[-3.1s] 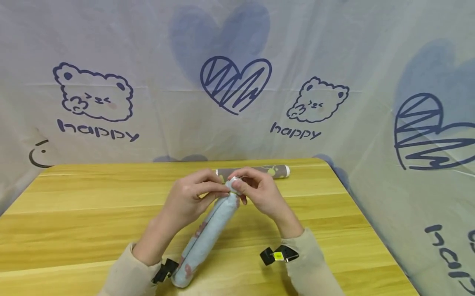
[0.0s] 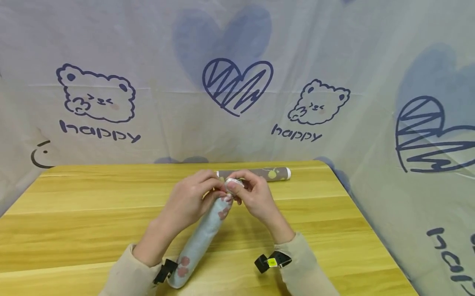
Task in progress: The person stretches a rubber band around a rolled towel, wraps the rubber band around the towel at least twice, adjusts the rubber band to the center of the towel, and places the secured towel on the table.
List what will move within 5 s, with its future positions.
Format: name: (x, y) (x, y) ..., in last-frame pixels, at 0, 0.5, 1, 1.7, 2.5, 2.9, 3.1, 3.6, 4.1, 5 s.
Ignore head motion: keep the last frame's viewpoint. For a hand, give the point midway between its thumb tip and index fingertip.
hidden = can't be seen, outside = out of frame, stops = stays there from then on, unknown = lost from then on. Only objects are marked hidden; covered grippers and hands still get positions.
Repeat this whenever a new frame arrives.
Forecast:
light blue rolled towel with pink flowers: (206, 231) (213, 230) (204, 233) (206, 229) (208, 229) (225, 228) (217, 229) (205, 226) (210, 229) (206, 224)
yellow rubber band: (229, 195) (233, 200) (227, 195) (228, 193) (231, 194) (240, 201) (235, 199) (224, 193) (229, 192) (229, 192)
left hand: (223, 189) (230, 198) (221, 191) (221, 189) (225, 189) (233, 200) (228, 197) (217, 189) (222, 189) (223, 189)
right hand: (226, 181) (233, 177) (226, 180) (230, 180) (230, 177) (240, 172) (237, 173) (229, 181) (233, 176) (232, 177)

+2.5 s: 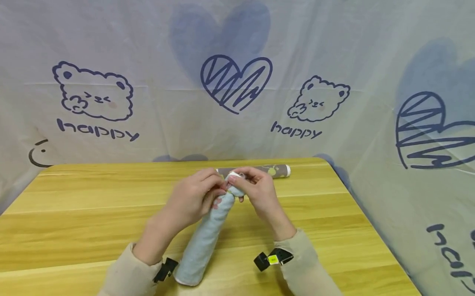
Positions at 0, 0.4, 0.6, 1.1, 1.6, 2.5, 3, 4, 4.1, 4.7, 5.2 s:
light blue rolled towel with pink flowers: (208, 228) (225, 226) (217, 227) (205, 225) (209, 228) (205, 222) (209, 225) (203, 224) (204, 224) (211, 224) (210, 222)
yellow rubber band: (230, 192) (240, 199) (234, 197) (223, 192) (229, 190) (228, 190) (229, 196) (222, 194) (224, 194) (228, 194) (228, 192)
left hand: (224, 188) (232, 198) (228, 195) (216, 187) (222, 187) (223, 187) (224, 194) (215, 190) (217, 191) (221, 188) (220, 189)
right hand: (229, 175) (239, 170) (236, 171) (228, 179) (232, 174) (231, 175) (230, 175) (228, 179) (229, 179) (231, 177) (232, 176)

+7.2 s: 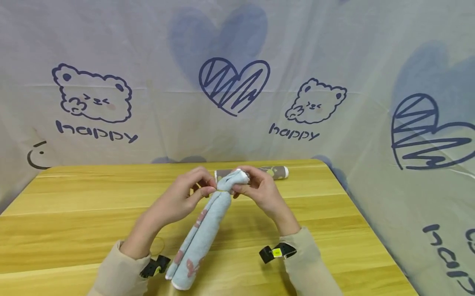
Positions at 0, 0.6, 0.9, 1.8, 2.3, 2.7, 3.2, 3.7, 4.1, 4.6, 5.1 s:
light blue rolled towel with pink flowers: (206, 223) (211, 219) (208, 217) (232, 219) (211, 221) (207, 216) (211, 215) (212, 215) (214, 215) (224, 217) (207, 213)
yellow rubber band: (222, 191) (222, 193) (220, 189) (236, 194) (224, 195) (220, 192) (224, 196) (224, 197) (227, 199) (233, 203) (221, 194)
left hand: (215, 188) (217, 191) (215, 187) (227, 197) (215, 192) (211, 188) (218, 193) (220, 192) (222, 196) (225, 200) (214, 191)
right hand: (231, 178) (228, 177) (227, 175) (237, 168) (229, 170) (231, 178) (230, 179) (230, 175) (230, 174) (239, 171) (232, 177)

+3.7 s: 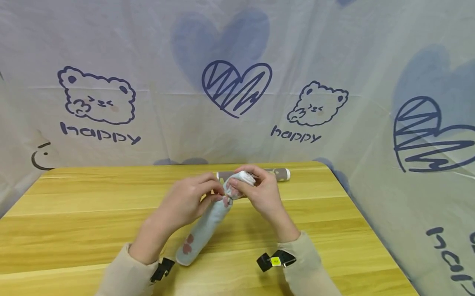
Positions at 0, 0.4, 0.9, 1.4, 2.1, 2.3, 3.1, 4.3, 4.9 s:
light blue rolled towel with pink flowers: (214, 216) (216, 216) (226, 218) (209, 214) (223, 213) (223, 214) (226, 216) (219, 213) (219, 214)
yellow rubber band: (226, 198) (229, 201) (235, 204) (223, 196) (233, 199) (233, 201) (235, 205) (227, 200) (230, 203)
left hand: (222, 193) (224, 197) (227, 201) (216, 192) (227, 197) (228, 198) (227, 202) (219, 196) (224, 196)
right hand: (232, 176) (232, 175) (241, 172) (234, 179) (238, 177) (237, 179) (239, 176) (236, 186) (234, 182)

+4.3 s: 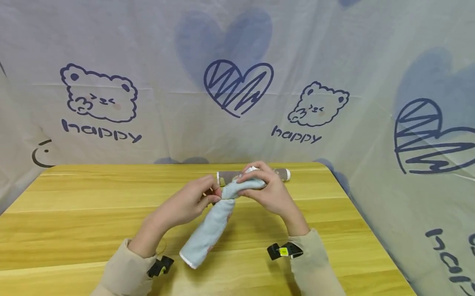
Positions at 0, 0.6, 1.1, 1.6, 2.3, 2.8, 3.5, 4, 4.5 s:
light blue rolled towel with pink flowers: (220, 212) (220, 213) (219, 210) (224, 207) (227, 209) (224, 197) (226, 203) (229, 204) (232, 204)
yellow rubber band: (227, 199) (230, 202) (228, 201) (231, 200) (232, 202) (228, 188) (230, 195) (232, 198) (234, 200)
left hand: (219, 195) (224, 195) (224, 196) (223, 195) (226, 198) (220, 188) (223, 192) (227, 193) (229, 197)
right hand: (237, 185) (235, 182) (233, 179) (234, 175) (242, 168) (246, 159) (229, 173) (231, 172) (235, 171)

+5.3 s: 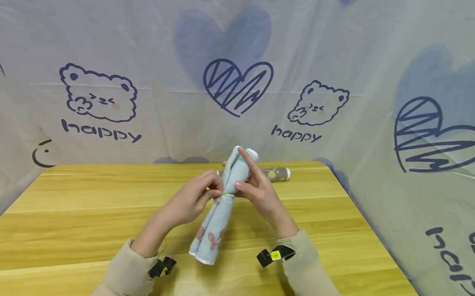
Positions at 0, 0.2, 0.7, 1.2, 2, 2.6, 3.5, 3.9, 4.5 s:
light blue rolled towel with pink flowers: (226, 201) (224, 199) (225, 199) (225, 199) (233, 200) (226, 202) (220, 230) (214, 214) (189, 181)
yellow rubber band: (228, 194) (227, 193) (227, 193) (227, 195) (233, 200) (227, 199) (220, 230) (214, 216) (189, 181)
left hand: (220, 190) (220, 190) (221, 189) (222, 190) (228, 200) (223, 193) (216, 174) (203, 167) (150, 159)
right hand: (236, 165) (235, 167) (232, 171) (230, 172) (238, 169) (231, 170) (217, 181) (209, 188) (216, 185)

